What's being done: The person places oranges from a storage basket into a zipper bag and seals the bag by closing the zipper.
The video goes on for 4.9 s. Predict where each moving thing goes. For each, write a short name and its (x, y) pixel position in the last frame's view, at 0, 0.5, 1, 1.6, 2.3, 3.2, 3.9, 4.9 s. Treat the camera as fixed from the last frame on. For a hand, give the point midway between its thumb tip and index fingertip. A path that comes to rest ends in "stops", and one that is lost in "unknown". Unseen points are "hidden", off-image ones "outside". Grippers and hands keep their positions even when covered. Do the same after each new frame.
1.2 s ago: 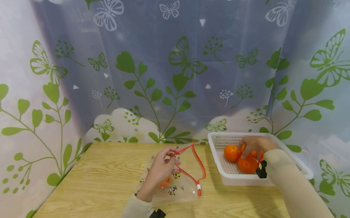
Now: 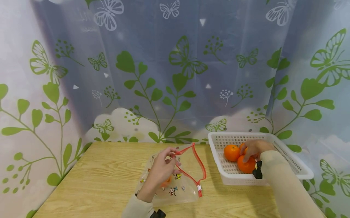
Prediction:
orange: (246, 163) (246, 164) (245, 164) (238, 158) (234, 154) (225, 153) (221, 156) (216, 159)
right hand: (239, 155) (240, 156) (238, 156) (231, 152) (228, 150) (220, 149) (217, 152) (213, 154)

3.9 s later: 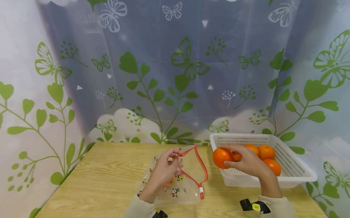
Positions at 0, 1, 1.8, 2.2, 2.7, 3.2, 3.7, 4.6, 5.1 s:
orange: (223, 157) (218, 160) (213, 161) (209, 164) (205, 167) (200, 170) (197, 176) (190, 183) (174, 180)
left hand: (181, 154) (183, 155) (182, 154) (182, 155) (183, 155) (182, 155) (182, 155) (181, 153) (174, 148)
right hand: (219, 153) (215, 155) (211, 157) (207, 160) (202, 162) (198, 165) (195, 170) (191, 176) (200, 164)

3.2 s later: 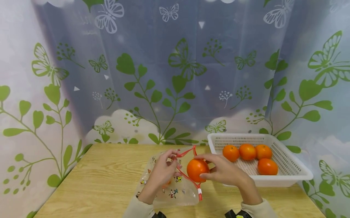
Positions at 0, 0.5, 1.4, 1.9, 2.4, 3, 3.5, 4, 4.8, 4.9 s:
clear zipper bag with red zip: (177, 183) (174, 183) (172, 183) (175, 177) (171, 174) (176, 179) (176, 181) stops
orange: (197, 170) (195, 176) (188, 183) (172, 180) (160, 186) (163, 185) (164, 188) stops
left hand: (180, 155) (180, 155) (179, 153) (172, 148) (169, 146) (176, 149) (179, 152) stops
right hand: (195, 165) (193, 170) (188, 176) (198, 163) (201, 160) (206, 158) (208, 155) (214, 150) (222, 149) (223, 149)

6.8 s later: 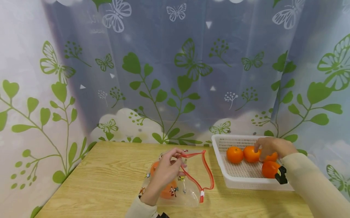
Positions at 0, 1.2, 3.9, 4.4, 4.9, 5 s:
orange: (271, 170) (271, 170) hidden hidden (265, 166) (263, 165)

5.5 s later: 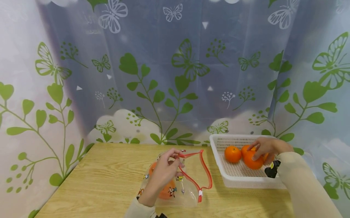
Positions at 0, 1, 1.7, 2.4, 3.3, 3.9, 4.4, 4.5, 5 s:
orange: (253, 159) (242, 154) (231, 159) (229, 160) (226, 165) (222, 165) (221, 165) (221, 165) (216, 166)
right hand: (247, 152) (236, 149) (228, 154) (227, 155) (225, 160) (221, 160) (220, 160) (220, 160) (215, 162)

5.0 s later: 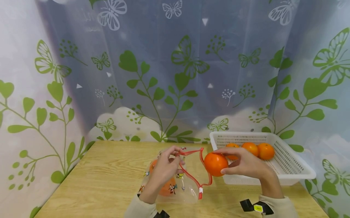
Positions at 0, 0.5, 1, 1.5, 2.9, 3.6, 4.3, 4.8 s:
orange: (215, 163) (213, 165) (208, 169) (206, 171) (201, 173) (201, 175) (201, 176) (186, 179)
right hand: (215, 160) (213, 161) (207, 165) (204, 167) (199, 170) (199, 172) (198, 173) (198, 170)

